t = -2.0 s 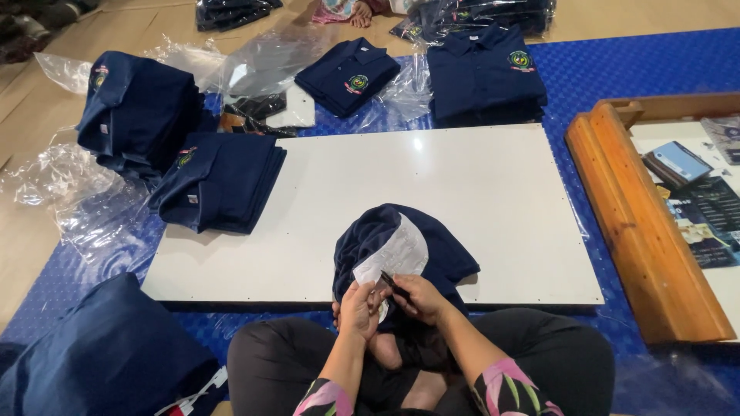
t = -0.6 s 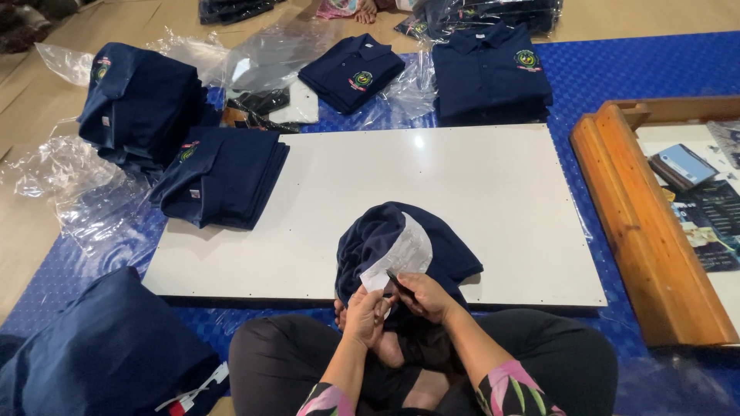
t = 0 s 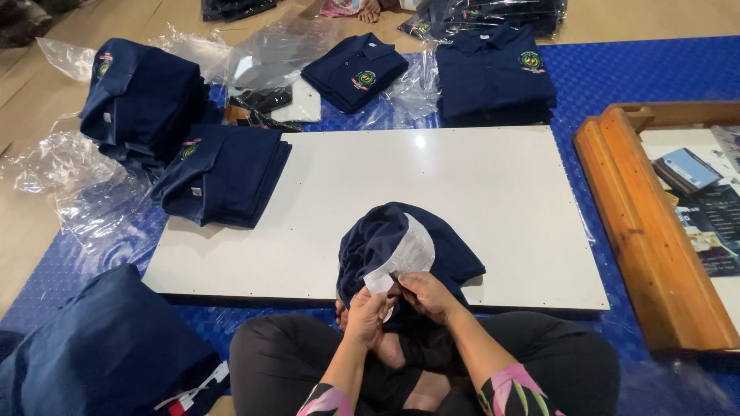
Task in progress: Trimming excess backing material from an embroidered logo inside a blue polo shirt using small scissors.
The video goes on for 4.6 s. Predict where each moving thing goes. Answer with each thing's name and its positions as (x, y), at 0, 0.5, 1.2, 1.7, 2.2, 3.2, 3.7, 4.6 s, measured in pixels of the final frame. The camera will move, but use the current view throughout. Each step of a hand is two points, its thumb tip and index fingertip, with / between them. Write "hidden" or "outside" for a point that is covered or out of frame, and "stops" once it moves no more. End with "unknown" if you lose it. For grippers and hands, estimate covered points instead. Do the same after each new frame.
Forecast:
small black thread scissors: (400, 284) (395, 279) (398, 281) (395, 281) (394, 282) (395, 285) (393, 284) (382, 282)
left hand: (384, 295)/(388, 282) (376, 283)/(378, 279) (372, 289)/(372, 305) (375, 272)/(372, 266) (375, 275)/(371, 266) (379, 279)/(374, 271) (391, 291)/(372, 258) (362, 282)/(363, 279)
right hand: (403, 276)/(404, 292) (403, 277)/(407, 295) (402, 277)/(399, 294) (398, 276)/(394, 290) (396, 277)/(392, 290) (396, 277)/(392, 291) (392, 277)/(393, 293) (388, 278)/(386, 295)

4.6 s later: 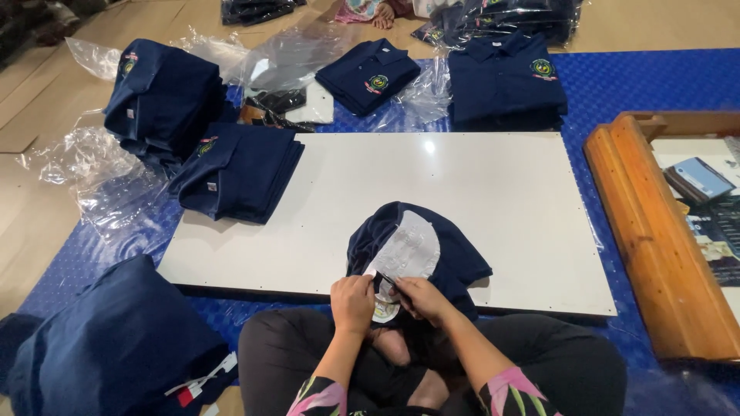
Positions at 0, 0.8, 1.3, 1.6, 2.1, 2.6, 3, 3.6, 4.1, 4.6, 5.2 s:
left hand: (371, 281)/(372, 279) (375, 290)/(376, 284) (378, 294)/(380, 284) (377, 299)/(380, 288) (376, 296)/(377, 287) (376, 300)/(380, 291) (385, 300)/(386, 297) (362, 286)/(357, 275) (374, 287)/(369, 279) (377, 298)/(372, 281) (379, 298)/(375, 285)

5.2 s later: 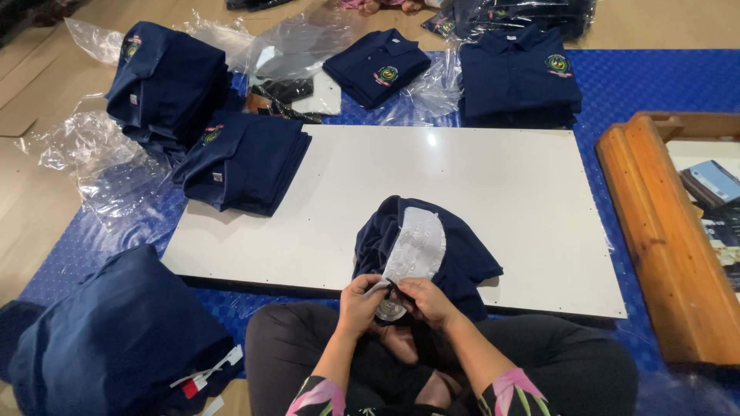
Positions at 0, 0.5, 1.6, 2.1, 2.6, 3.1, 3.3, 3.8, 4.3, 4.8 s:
navy polo shirt with white embroidery backing: (421, 252) (421, 251) (424, 257) (426, 254) (427, 254) (427, 259) (433, 259) (445, 256) stops
small black thread scissors: (397, 290) (402, 282) (418, 274) (420, 278) (420, 279) (471, 257) (465, 253) (480, 271) (486, 273) (491, 273)
left hand: (388, 293)/(384, 280) (384, 294)/(381, 282) (393, 282)/(392, 275) (403, 281)/(402, 273) (402, 280)/(408, 272) (395, 264)/(391, 261) (406, 266)/(400, 263) (453, 253)/(447, 251) (471, 256)/(458, 249) (473, 250)/(465, 255)
right hand: (397, 280)/(394, 294) (405, 274)/(400, 286) (410, 286)/(407, 278) (418, 281)/(414, 277) (419, 277)/(415, 277) (463, 257)/(462, 252) (463, 255)/(457, 253) (482, 280)/(484, 270) (482, 279)/(487, 277) (487, 278)/(492, 277)

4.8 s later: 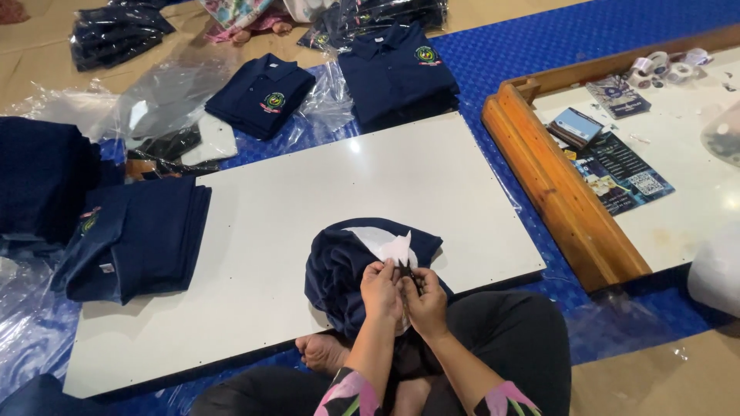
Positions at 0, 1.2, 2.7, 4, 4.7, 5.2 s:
white scrap of backing material: (395, 248) (402, 253) (402, 262) (404, 263) stops
left hand: (387, 257)/(382, 264) (392, 262)/(385, 270) (386, 276)/(358, 245) stops

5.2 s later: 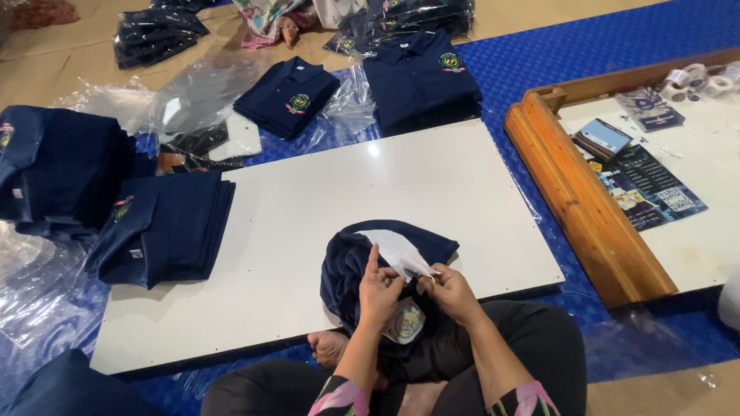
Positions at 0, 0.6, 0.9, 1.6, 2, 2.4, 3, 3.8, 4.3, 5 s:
small black thread scissors: hidden hidden hidden (421, 286) (406, 281) (412, 284) stops
left hand: (400, 282)/(370, 248) (402, 284)/(399, 263) (402, 286)/(401, 266) (401, 288)/(401, 265) (403, 288)/(371, 272) (390, 293)/(381, 276) (401, 292)/(398, 277) (401, 296)/(404, 279) (406, 293)/(404, 277) (408, 296)/(409, 280)

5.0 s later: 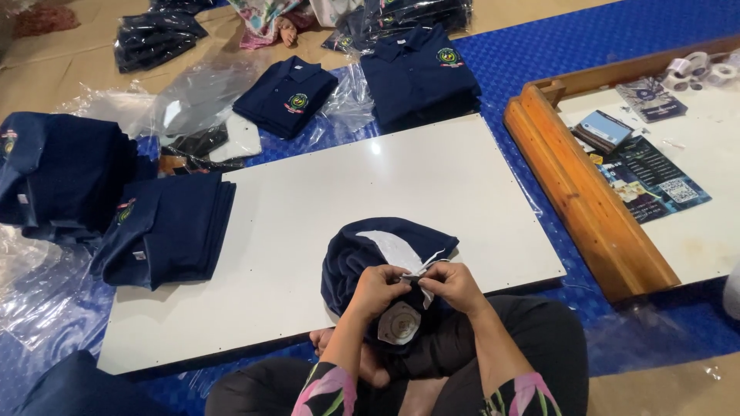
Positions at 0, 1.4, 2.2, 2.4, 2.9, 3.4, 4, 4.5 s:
small black thread scissors: (416, 278) (452, 258) (471, 243) (513, 251) (432, 283) (400, 286) stops
white scrap of backing material: (429, 268) (453, 249) (456, 260) (509, 243) (566, 271) stops
left hand: (408, 293)/(409, 277) (374, 294)/(373, 278) (334, 314)/(332, 305) (334, 314)/(328, 299) (362, 305)/(356, 289) (381, 293)/(378, 281) (379, 291)/(376, 283) (386, 295)/(383, 286)
right hand: (416, 284)/(421, 285) (455, 262)/(450, 260) (462, 252)/(466, 254) (511, 245)/(508, 245) (423, 271)/(418, 272) (389, 296)/(391, 293) (387, 298)/(390, 291) (392, 294)/(396, 288)

